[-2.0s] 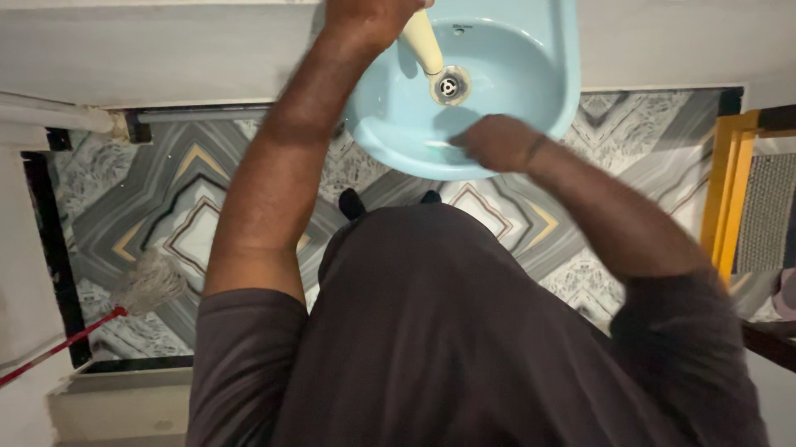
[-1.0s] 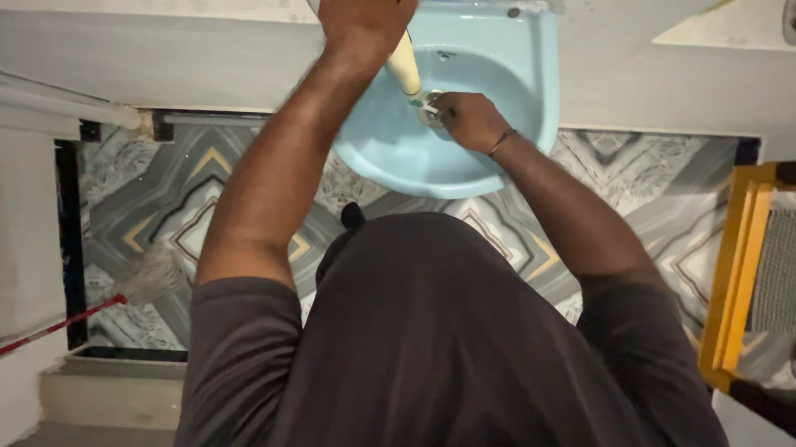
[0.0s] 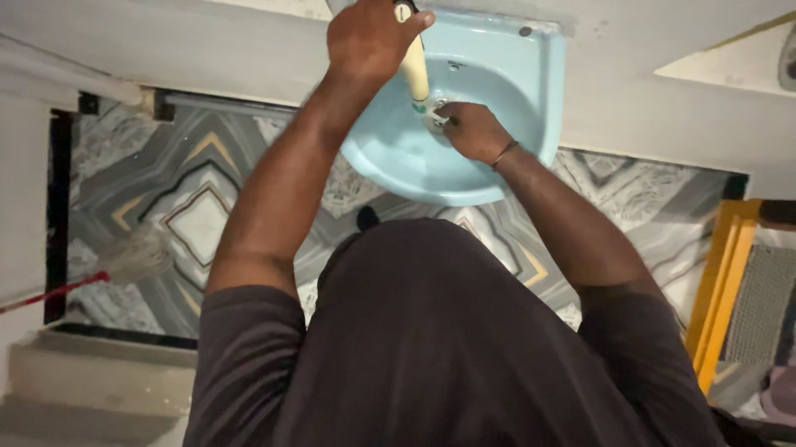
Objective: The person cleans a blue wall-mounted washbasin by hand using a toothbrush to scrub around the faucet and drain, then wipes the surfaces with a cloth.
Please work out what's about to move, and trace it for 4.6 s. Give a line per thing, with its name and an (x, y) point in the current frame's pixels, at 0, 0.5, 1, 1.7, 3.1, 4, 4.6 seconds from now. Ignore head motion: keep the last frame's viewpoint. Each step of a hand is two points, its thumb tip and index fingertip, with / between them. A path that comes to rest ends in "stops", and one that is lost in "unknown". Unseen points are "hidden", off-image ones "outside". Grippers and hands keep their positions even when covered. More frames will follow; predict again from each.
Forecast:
white and green toothbrush: (444, 119) (442, 118) (445, 123) (491, 119) (496, 113) (490, 123) (491, 122)
left hand: (428, 21)/(397, 24) (388, 57)/(375, 46) (381, 92)/(400, 97) (433, 85)/(428, 101) (379, 84)/(393, 87) (483, 37)/(502, 48) (421, 99)/(433, 103)
right hand: (442, 123)/(435, 115) (449, 122)/(438, 114) (455, 118)/(442, 113) (500, 121)/(487, 120) (508, 116)/(491, 114) (499, 125)/(485, 123) (499, 127)/(487, 123)

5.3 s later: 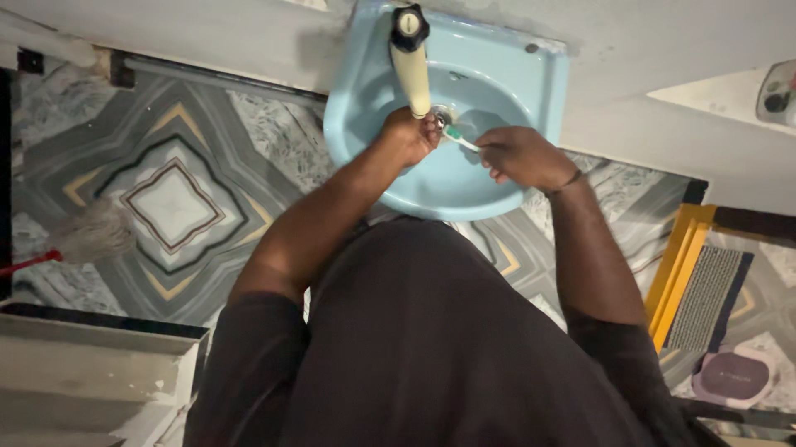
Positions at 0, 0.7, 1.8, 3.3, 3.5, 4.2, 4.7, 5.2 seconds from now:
white and green toothbrush: (478, 149) (485, 144) (483, 144) (495, 139) (506, 141) (551, 131) (549, 137) (515, 145)
left hand: (424, 108)/(426, 109) (391, 41)/(399, 55) (376, 55)/(375, 56) (438, 158)/(439, 167) (412, 120)/(417, 120) (463, 136)/(471, 136) (421, 106)/(425, 110) (491, 100)/(493, 107)
right hand: (486, 149)/(476, 152) (493, 149)/(481, 145) (492, 148)/(478, 146) (503, 144)/(492, 143) (515, 146)/(503, 146) (556, 141)/(544, 137) (554, 144)/(541, 145) (523, 151)/(510, 147)

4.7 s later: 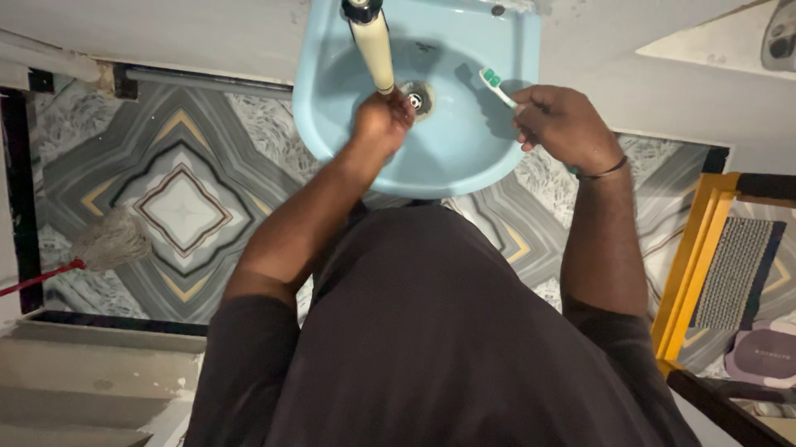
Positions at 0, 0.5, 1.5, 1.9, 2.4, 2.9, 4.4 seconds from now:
white and green toothbrush: (515, 106) (483, 118) (489, 123) (507, 114) (497, 113) (464, 117) (408, 101)
left hand: (391, 87)/(396, 90) (452, 72)/(459, 79) (459, 80)/(473, 77) (482, 4)/(506, 23) (383, 78)/(395, 77) (436, 98)/(449, 94) outside
right hand: (520, 112)/(508, 115) (490, 124)/(478, 121) (497, 126)/(486, 127) (511, 118)/(502, 120) (500, 116)/(495, 119) (469, 120)/(463, 121) (414, 110)/(401, 97)

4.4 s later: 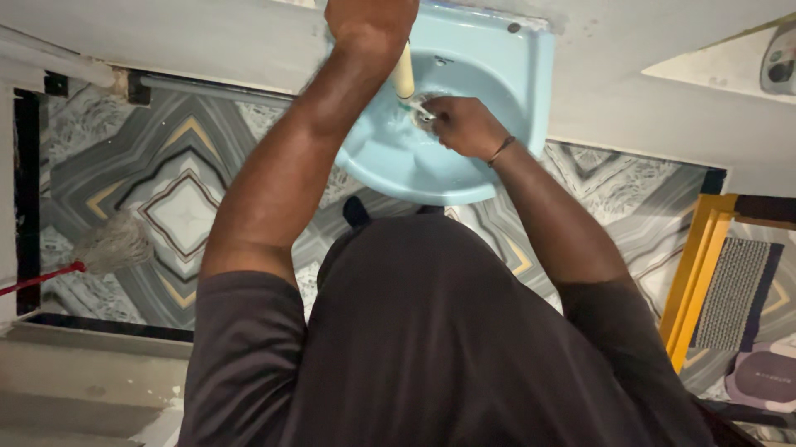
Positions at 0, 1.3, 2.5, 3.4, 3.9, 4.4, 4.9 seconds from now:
white and green toothbrush: (432, 117) (447, 127) (457, 152) (408, 163) (396, 183) (396, 185) (457, 175)
black faucet knob with cream cap: hidden (416, 21) (399, 26) hidden hidden hidden hidden
left hand: outside/(396, 2) (419, 37)/(409, 25) (395, 58)/(392, 15) (375, 176)/(350, 122) (363, 183)/(360, 131) (373, 198)/(380, 158) (370, 218)/(389, 174)
right hand: (438, 125)/(425, 112) (460, 134)/(448, 124) (461, 173)/(460, 149) (414, 179)/(410, 152) (401, 191)/(394, 174) (409, 183)/(396, 178) (454, 174)/(457, 172)

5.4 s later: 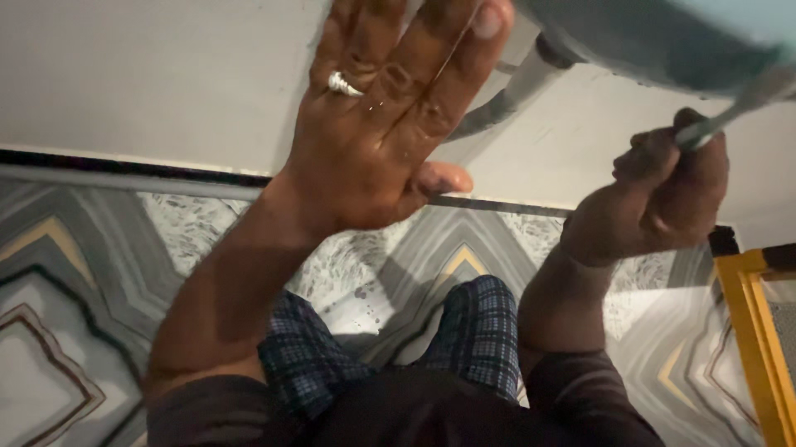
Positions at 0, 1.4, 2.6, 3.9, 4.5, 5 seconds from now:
white and green toothbrush: (711, 125) (588, 77) hidden hidden hidden hidden
left hand: (465, 174)/(498, 29) (443, 172)/(421, 25) (476, 209)/(477, 54) (442, 205)/(411, 43) stops
right hand: (639, 131)/(661, 107) (596, 98)/(609, 86) (618, 76)/(596, 85) (557, 107)/(566, 98) (572, 102)/(559, 107) (604, 105)/(593, 118)

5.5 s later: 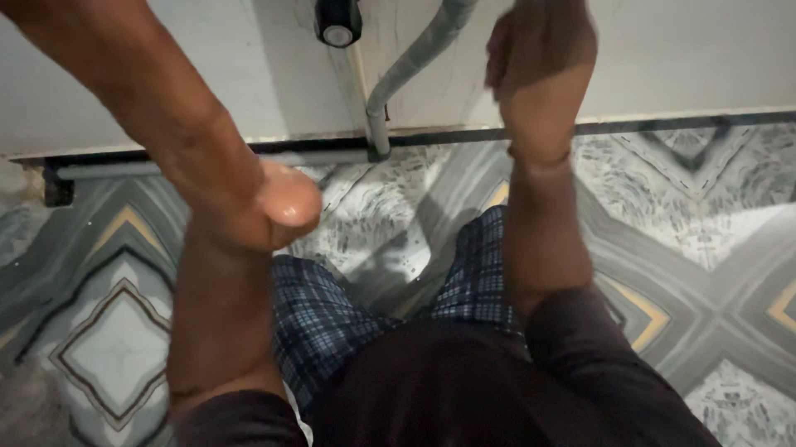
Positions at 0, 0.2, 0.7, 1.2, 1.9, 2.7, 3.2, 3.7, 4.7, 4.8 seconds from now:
white and green toothbrush: hidden (490, 10) outside (551, 1) (578, 22) (578, 11) hidden hidden outside outside
left hand: (293, 186)/(114, 34) (292, 186)/(114, 37) (270, 203)/(89, 62) (249, 210)/(108, 71) (226, 217)/(102, 78) (246, 223)/(88, 80) (263, 155)/outside (201, 144)/(95, 14) (267, 109)/outside (316, 81)/outside
right hand: (514, 25)/(511, 5) (480, 48)/outside (535, 14)/outside (565, 29)/(541, 20) (577, 68)/(560, 32) (581, 13)/(559, 26) (535, 24)/(530, 37) outside/(529, 18) outside outside

